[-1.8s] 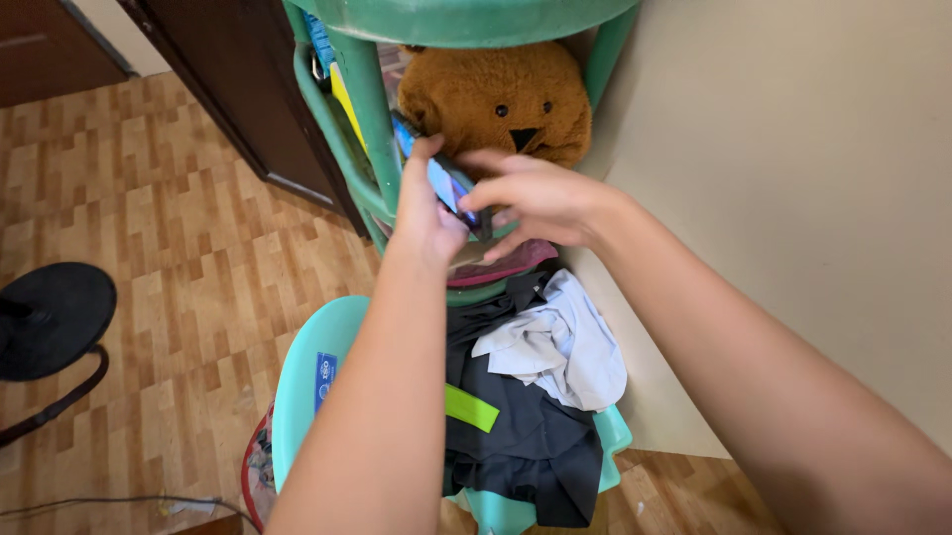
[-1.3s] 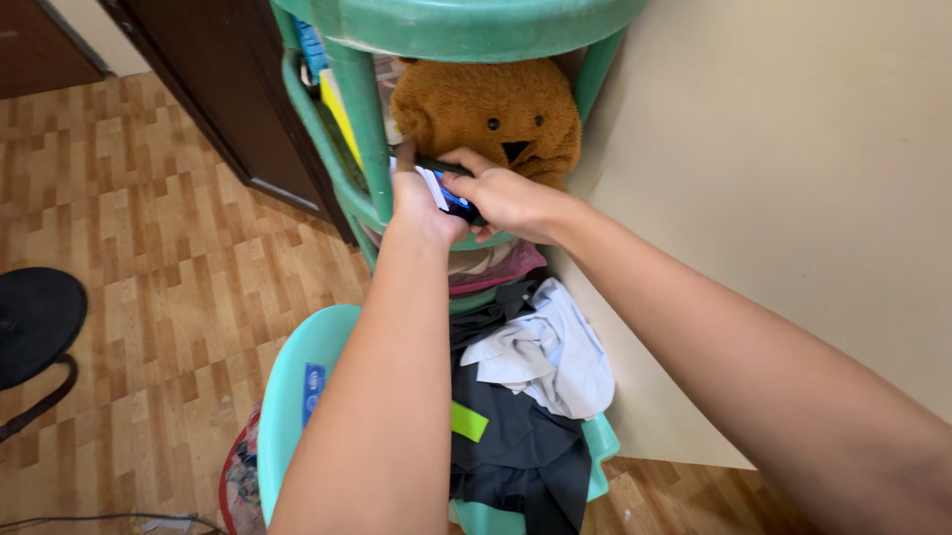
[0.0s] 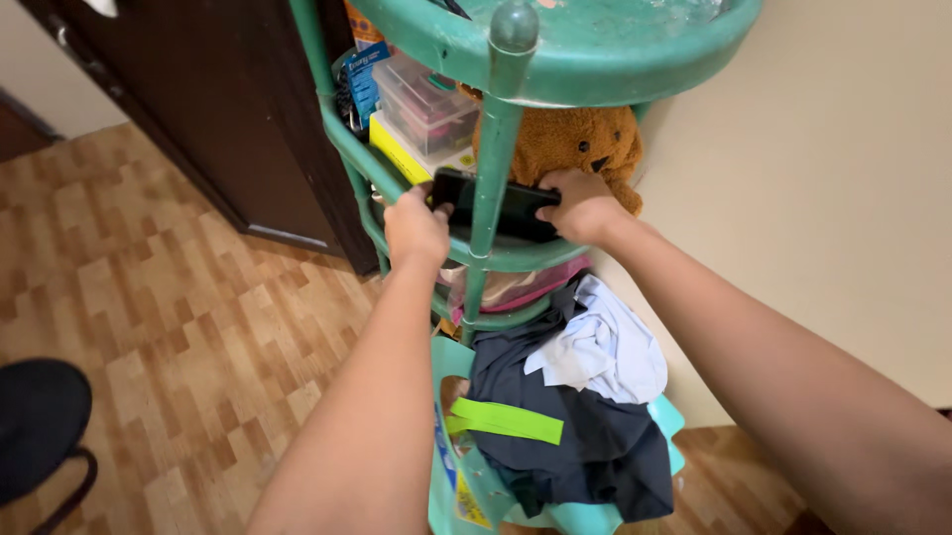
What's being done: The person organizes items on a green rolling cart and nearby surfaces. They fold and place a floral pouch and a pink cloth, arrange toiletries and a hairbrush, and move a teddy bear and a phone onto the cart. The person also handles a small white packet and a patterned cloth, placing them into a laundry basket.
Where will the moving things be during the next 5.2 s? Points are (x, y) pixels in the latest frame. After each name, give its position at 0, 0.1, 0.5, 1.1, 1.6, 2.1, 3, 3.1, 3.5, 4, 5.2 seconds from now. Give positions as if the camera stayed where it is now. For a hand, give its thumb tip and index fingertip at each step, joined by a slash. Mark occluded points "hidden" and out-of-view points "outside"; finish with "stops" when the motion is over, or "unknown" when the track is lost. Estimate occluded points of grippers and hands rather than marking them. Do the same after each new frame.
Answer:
left hand: (445, 208)/(430, 190) (448, 210)/(433, 205) (446, 192)/(428, 179) (428, 206)/(426, 185) (544, 296)/(550, 283) (646, 337)/(646, 311) (616, 239)/(594, 221) (622, 244)/(597, 225) (664, 228)/(664, 223) (507, 19)/(529, 1) outside
right hand: (540, 216)/(541, 197) (540, 214)/(544, 192) (536, 204)/(563, 195) (554, 223)/(577, 203) (590, 337)/(620, 299) (687, 349)/(701, 321) (593, 216)/(591, 204) (592, 214)/(587, 203) (683, 214)/(664, 211) (647, 13)/outside outside

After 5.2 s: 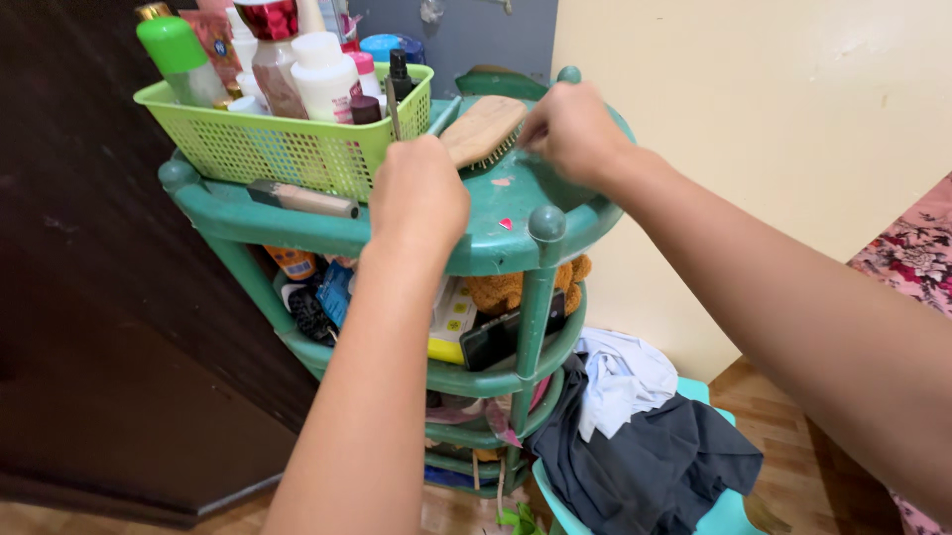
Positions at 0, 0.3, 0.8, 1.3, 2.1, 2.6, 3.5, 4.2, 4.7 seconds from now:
mint green comb: (443, 119) (443, 119) (443, 119) (461, 135) (488, 162) (491, 105) (482, 152) (488, 164) (494, 168)
clear plastic scrap: hidden (530, 128) (552, 131) (537, 158) (606, 84) (518, 134) (588, 45) (569, 80) (557, 105)
black hair tie: (408, 185) (408, 185) (408, 185) (408, 185) (482, 222) (483, 215) (396, 245) (402, 230) (385, 252)
left hand: (443, 182)/(439, 168) (431, 176)/(433, 168) (454, 177)/(476, 137) (532, 121)/(532, 110) (474, 200)/(424, 178) (477, 154)/(466, 160) (441, 200)/(443, 223) (463, 191)/(460, 218) (447, 213)/(440, 239)
right hand: (535, 145)/(523, 138) (534, 136)/(522, 127) (563, 131)/(556, 128) (559, 173)/(552, 168) (619, 78)/(621, 75) (523, 138)/(518, 124) (592, 39)/(591, 51) (518, 163)/(522, 153) (556, 111)/(560, 106)

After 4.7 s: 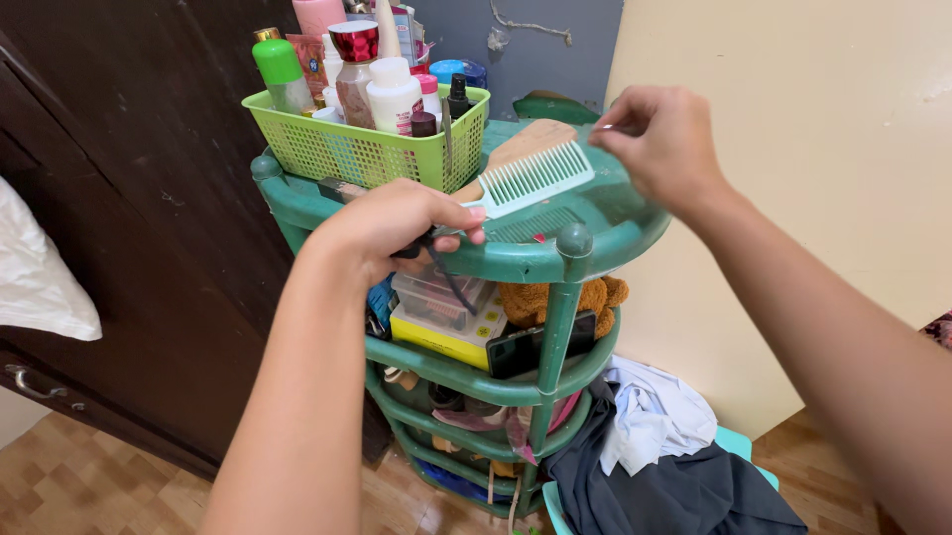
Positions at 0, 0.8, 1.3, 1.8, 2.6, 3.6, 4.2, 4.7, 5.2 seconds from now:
mint green comb: (528, 181) (577, 191) stops
wooden hairbrush: (524, 147) (530, 149) (539, 99) (546, 105) (539, 123) (518, 139) (537, 135) (553, 154) (559, 152)
clear plastic scrap: (599, 129) (665, 108) (691, 82) (678, 64) (653, 29) (604, 92) (649, 94) (597, 110) (592, 135)
black hair tie: (422, 247) (479, 230) (521, 217) stops
left hand: (479, 217)/(471, 240) (520, 190)/(503, 179) (504, 140)/(517, 153) (515, 143)/(535, 164) (506, 158)/(523, 178) (491, 163)/(510, 178) (500, 159)/(499, 149) (523, 213)/(501, 203) (484, 201)/(502, 195)
right hand: (599, 135)/(603, 131) (671, 108)/(677, 107) (699, 81)/(693, 81) (600, 96)/(593, 89) (648, 34)/(652, 31) (601, 82)/(597, 81) (649, 86)/(650, 96) (597, 112)/(596, 118) (592, 137)/(587, 141)

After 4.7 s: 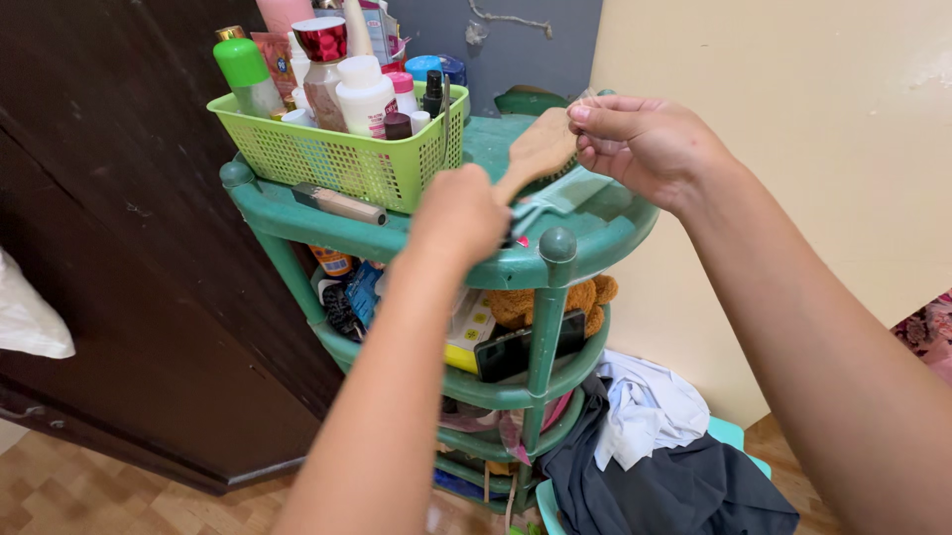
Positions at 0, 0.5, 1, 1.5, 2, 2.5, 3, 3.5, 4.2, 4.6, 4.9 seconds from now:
clear plastic scrap: (577, 107) (573, 133) (674, 153) (687, 127) outside outside outside (889, 81) (867, 99) hidden hidden
small silver coin: hidden (490, 211) (686, 231) (890, 252) outside outside (942, 97) (794, 147) hidden hidden hidden
left hand: (505, 215)/(482, 205) (464, 204)/(483, 197) (483, 222)/(475, 219) (577, 174)/(571, 168) outside outside (940, 96)/(936, 99) (798, 148)/(799, 150) (860, 115)/(855, 122) (931, 176)/(918, 184) outside
right hand: (578, 109)/(577, 116) (573, 135)/(569, 139) (671, 155)/(660, 156) (694, 126)/(678, 127) outside outside outside (892, 81)/(890, 83) (871, 96)/(866, 102) (942, 161)/(934, 168) outside

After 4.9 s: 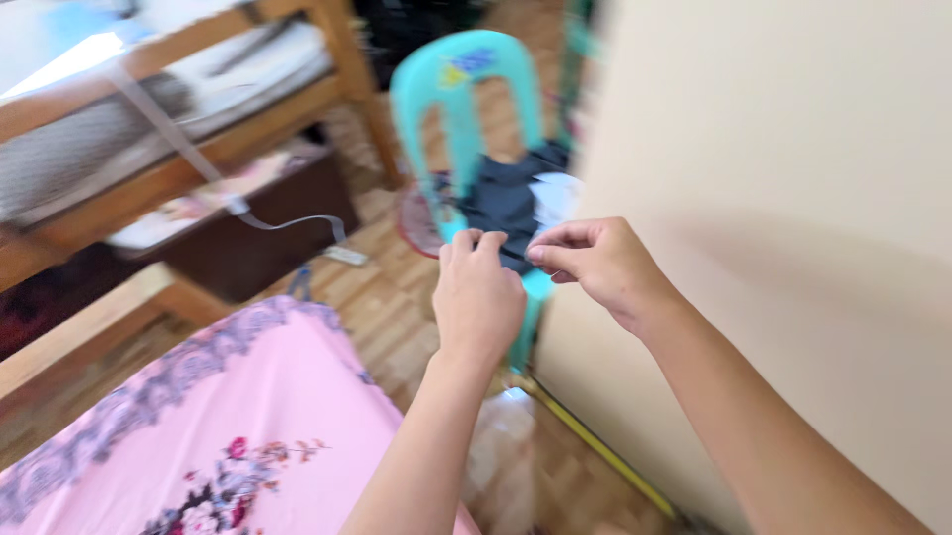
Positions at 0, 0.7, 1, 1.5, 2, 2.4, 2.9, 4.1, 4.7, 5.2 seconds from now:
left hand: (503, 274)/(503, 241) (345, 44)/(338, 22) outside outside outside outside outside outside outside outside
right hand: (537, 253)/(532, 254) (355, 11)/(357, 15) outside outside outside outside outside outside outside outside

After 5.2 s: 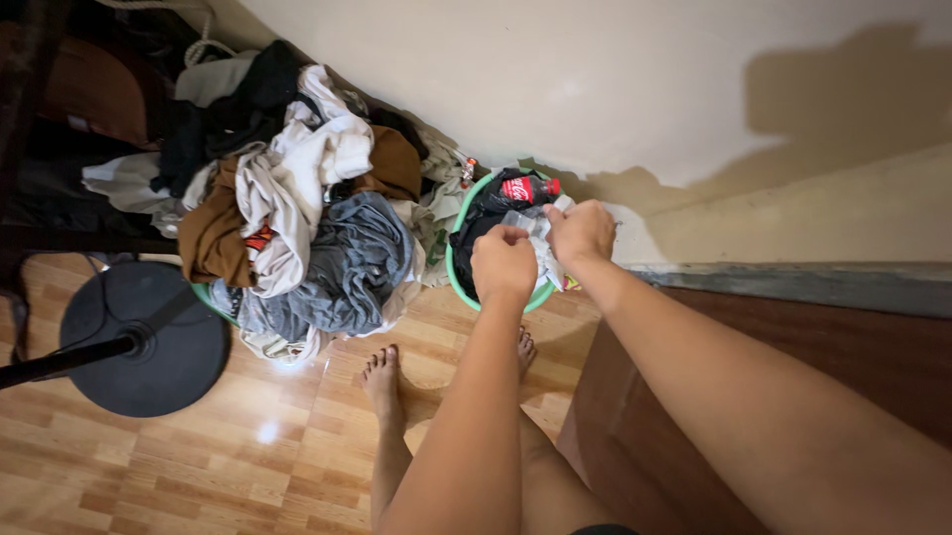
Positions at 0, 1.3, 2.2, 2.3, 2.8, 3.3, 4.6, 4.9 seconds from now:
left hand: (522, 241)/(522, 237) outside unknown
right hand: (545, 219)/(559, 224) outside unknown

